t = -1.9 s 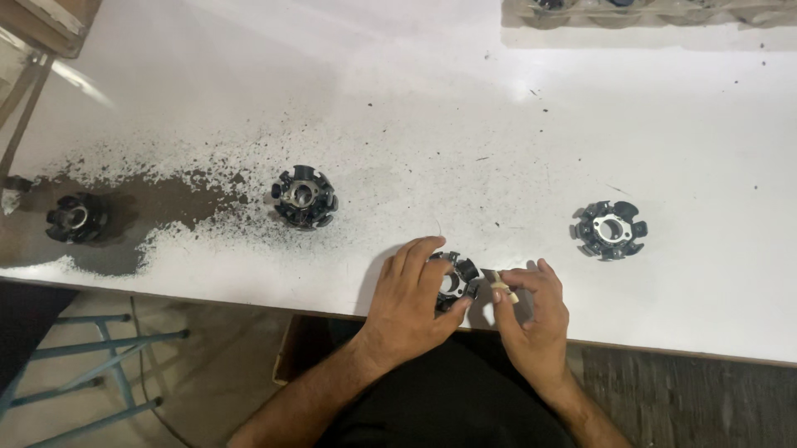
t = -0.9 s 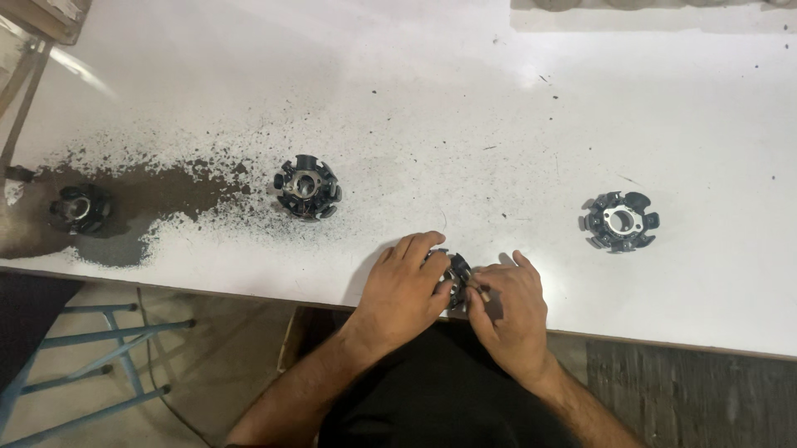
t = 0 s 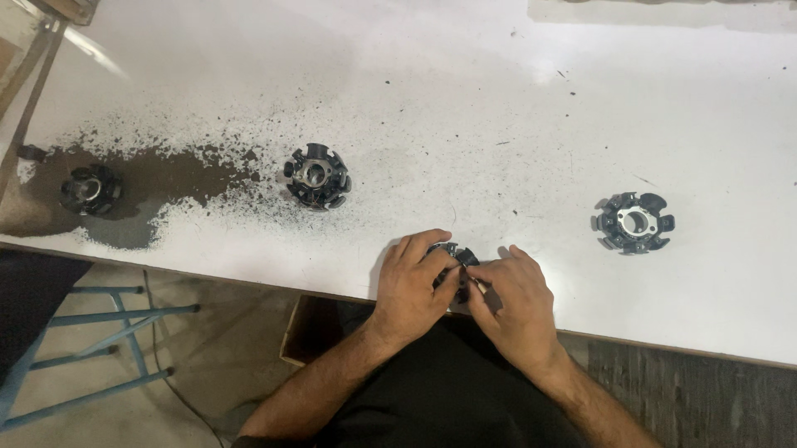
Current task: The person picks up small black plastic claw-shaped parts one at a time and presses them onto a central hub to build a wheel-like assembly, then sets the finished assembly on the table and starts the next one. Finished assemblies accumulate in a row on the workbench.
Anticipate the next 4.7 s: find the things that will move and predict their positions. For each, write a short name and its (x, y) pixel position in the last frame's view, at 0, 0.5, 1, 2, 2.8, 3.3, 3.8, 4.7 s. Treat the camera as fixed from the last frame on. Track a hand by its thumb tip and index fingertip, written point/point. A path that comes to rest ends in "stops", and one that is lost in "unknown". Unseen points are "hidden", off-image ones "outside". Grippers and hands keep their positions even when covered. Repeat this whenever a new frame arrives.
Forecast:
black claw ring with metal hub: (451, 271) (449, 272) (444, 276) (450, 278) (452, 281) (452, 281) (473, 278) (586, 246)
black claw ring with metal hub: (316, 175) (316, 175) (316, 175) (316, 175) (316, 175) (316, 175) (316, 175) (459, 279)
small blade tool with pale handle: (478, 283) (473, 287) (482, 287) (483, 279) (475, 292) (473, 295) (495, 285) (511, 277)
left hand: (456, 273)/(451, 265) (447, 271)/(441, 267) (434, 270)/(426, 262) (439, 277)/(441, 265) (444, 271)/(440, 262) (438, 283)/(437, 272) (441, 273)/(435, 267) (476, 307)/(462, 257)
right hand: (469, 286)/(473, 272) (465, 287)/(467, 275) (476, 284)/(480, 274) (471, 278)/(476, 266) (465, 292)/(469, 280) (463, 295)/(467, 285) (488, 283)/(490, 270) (507, 282)/(519, 273)

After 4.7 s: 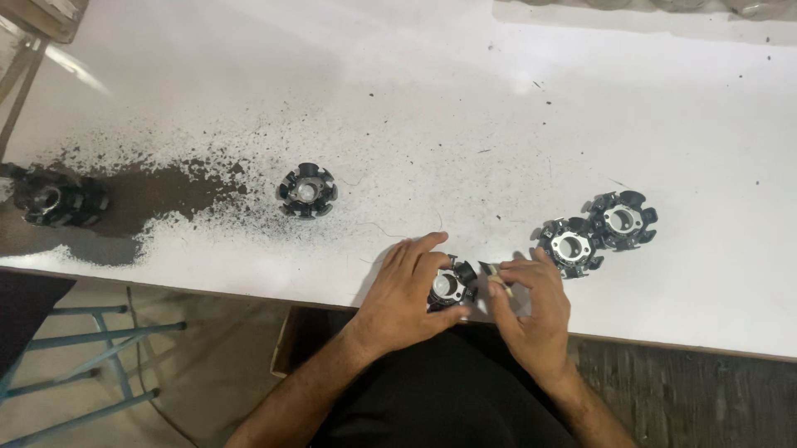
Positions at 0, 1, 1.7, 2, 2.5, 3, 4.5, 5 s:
small blade tool with pale handle: (497, 280) (478, 299) (472, 295) (472, 297) (469, 300) (476, 287) (476, 294) (498, 289)
left hand: (465, 311)/(448, 262) (446, 291)/(441, 275) (449, 282)/(441, 278) (445, 281)/(440, 276) (444, 283)/(439, 277) (443, 283)/(432, 264) (440, 283)/(438, 270) (445, 295)/(442, 279)
right hand: (494, 285)/(504, 276) (470, 302)/(476, 288) (466, 296)/(468, 285) (464, 297)/(469, 284) (462, 298)/(462, 288) (470, 284)/(475, 273) (466, 295)/(470, 283) (464, 299)/(465, 288)

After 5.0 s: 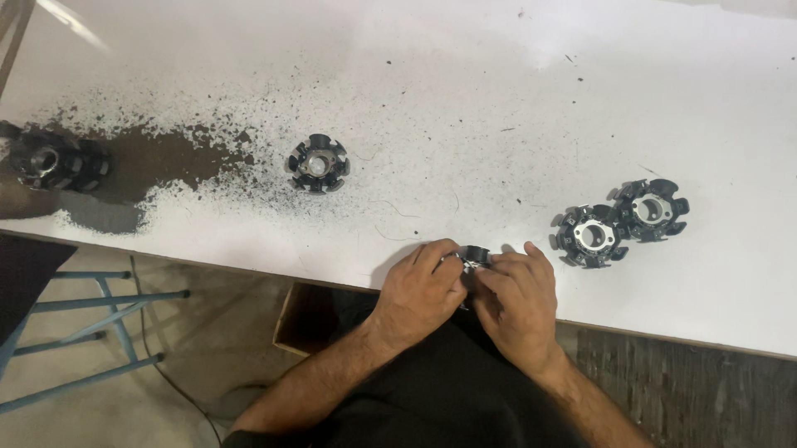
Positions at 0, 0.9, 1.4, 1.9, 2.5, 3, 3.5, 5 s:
black claw ring with metal hub: (467, 274) (611, 237) stops
black claw ring with metal hub: (318, 163) (460, 266) (458, 264) (463, 267) stops
small blade tool with pale handle: (516, 276) (559, 268) (500, 268) (499, 281) (495, 280) (493, 282) (496, 282) hidden
left hand: (460, 280)/(458, 263) (470, 308)/(465, 240) (427, 282)/(427, 272) (472, 271)/(466, 252) (469, 274)/(465, 264) (472, 273)/(465, 266) (465, 262)/(460, 255) (457, 270)/(467, 256)
right hand: (479, 284)/(482, 274) (551, 275)/(565, 265) (491, 270)/(499, 257) (491, 282)/(501, 268) (488, 283)/(492, 269) (484, 282)/(488, 268) (485, 280)/(491, 268) (490, 266)/(496, 251)

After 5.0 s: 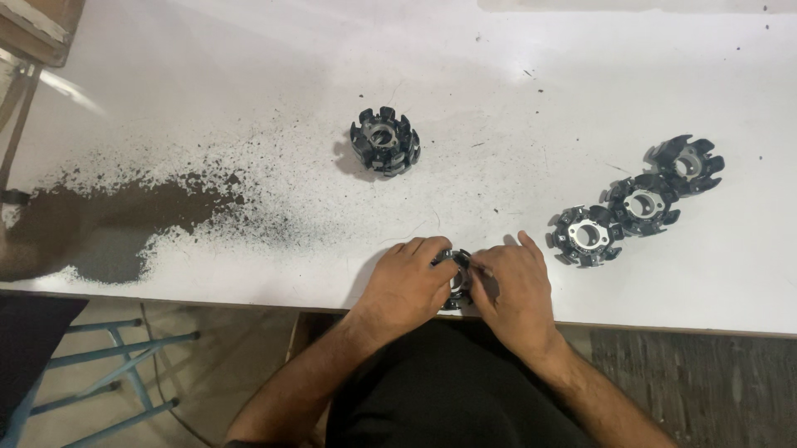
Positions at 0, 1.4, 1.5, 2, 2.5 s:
right hand: (473, 276)/(476, 261) (474, 288)/(481, 277) (472, 293)/(477, 282) (473, 294)/(478, 283) (471, 292)/(471, 279)

